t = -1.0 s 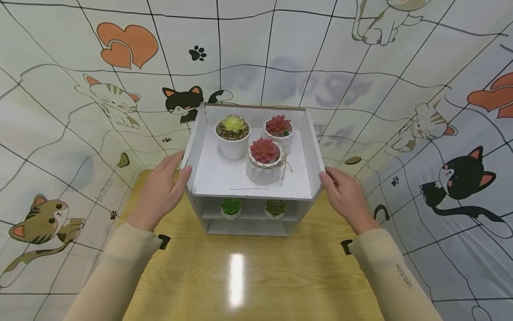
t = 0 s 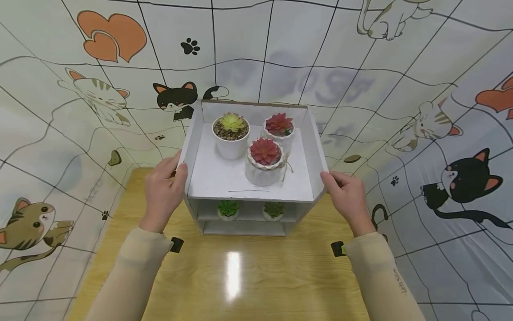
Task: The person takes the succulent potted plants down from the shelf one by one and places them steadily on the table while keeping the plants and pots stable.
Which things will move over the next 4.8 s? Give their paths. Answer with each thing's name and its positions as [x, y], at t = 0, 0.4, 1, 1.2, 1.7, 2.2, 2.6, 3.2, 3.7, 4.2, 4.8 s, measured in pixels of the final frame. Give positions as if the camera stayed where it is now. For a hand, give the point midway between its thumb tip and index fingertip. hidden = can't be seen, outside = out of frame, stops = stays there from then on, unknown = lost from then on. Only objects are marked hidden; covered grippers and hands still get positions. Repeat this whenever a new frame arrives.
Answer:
left hand: [185, 156] [184, 156] [181, 157] [179, 156] [175, 154] [175, 158] [172, 158] [179, 161] [173, 161] [176, 162] [178, 162]
right hand: [324, 174] [324, 174] [320, 177] [319, 180] [315, 181] [314, 175] [318, 185] [327, 185] [322, 187] [324, 188] [319, 170]

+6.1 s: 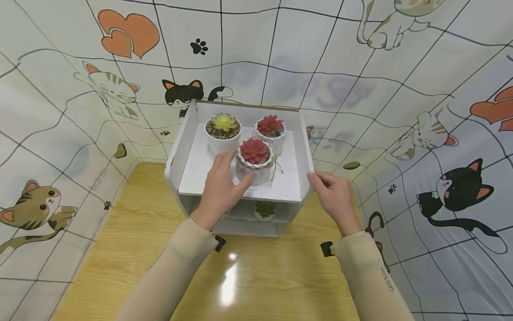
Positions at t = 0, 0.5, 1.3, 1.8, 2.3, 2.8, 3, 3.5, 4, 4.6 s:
red succulent in white scalloped pot with twine: [255, 160] [255, 160] [255, 159] [255, 160] [254, 160] [251, 162] [250, 163] [246, 166] [243, 168] [240, 170]
left hand: [248, 161] [256, 157] [258, 157] [258, 159] [257, 160] [254, 162] [252, 163] unknown

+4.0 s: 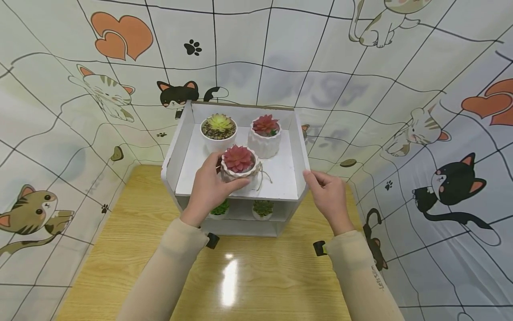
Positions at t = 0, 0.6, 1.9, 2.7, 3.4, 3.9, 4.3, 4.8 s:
red succulent in white scalloped pot with twine: [239, 168] [236, 170] [228, 178] [224, 184] [218, 188] [211, 193] [205, 198] [201, 203]
left hand: [242, 168] [239, 171] [231, 180] [226, 186] [220, 189] [212, 195] [206, 200] [202, 206]

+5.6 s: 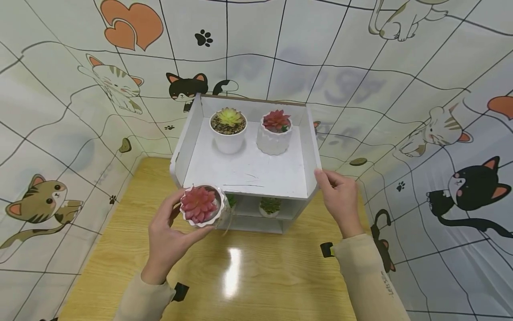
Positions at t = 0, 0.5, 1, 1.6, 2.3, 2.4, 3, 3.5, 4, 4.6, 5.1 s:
red succulent in white scalloped pot with twine: [203, 207] [200, 211] [199, 216] [198, 222] [195, 227] [195, 228] [193, 229] [194, 231] [195, 234] [195, 236] [197, 238]
left hand: [206, 209] [201, 215] [201, 219] [200, 223] [197, 228] [198, 229] [196, 230] [196, 232] [197, 235] [198, 238] [199, 238]

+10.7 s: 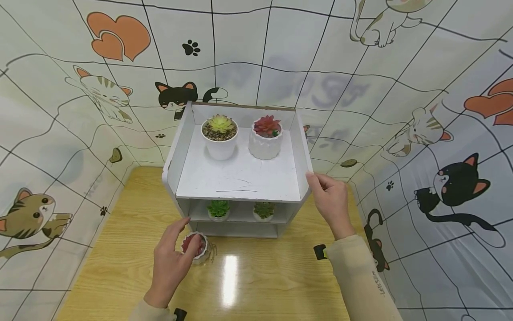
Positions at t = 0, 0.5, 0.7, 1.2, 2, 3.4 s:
left hand: [197, 227] [199, 225] [201, 222] [199, 213] [207, 195] [213, 162]

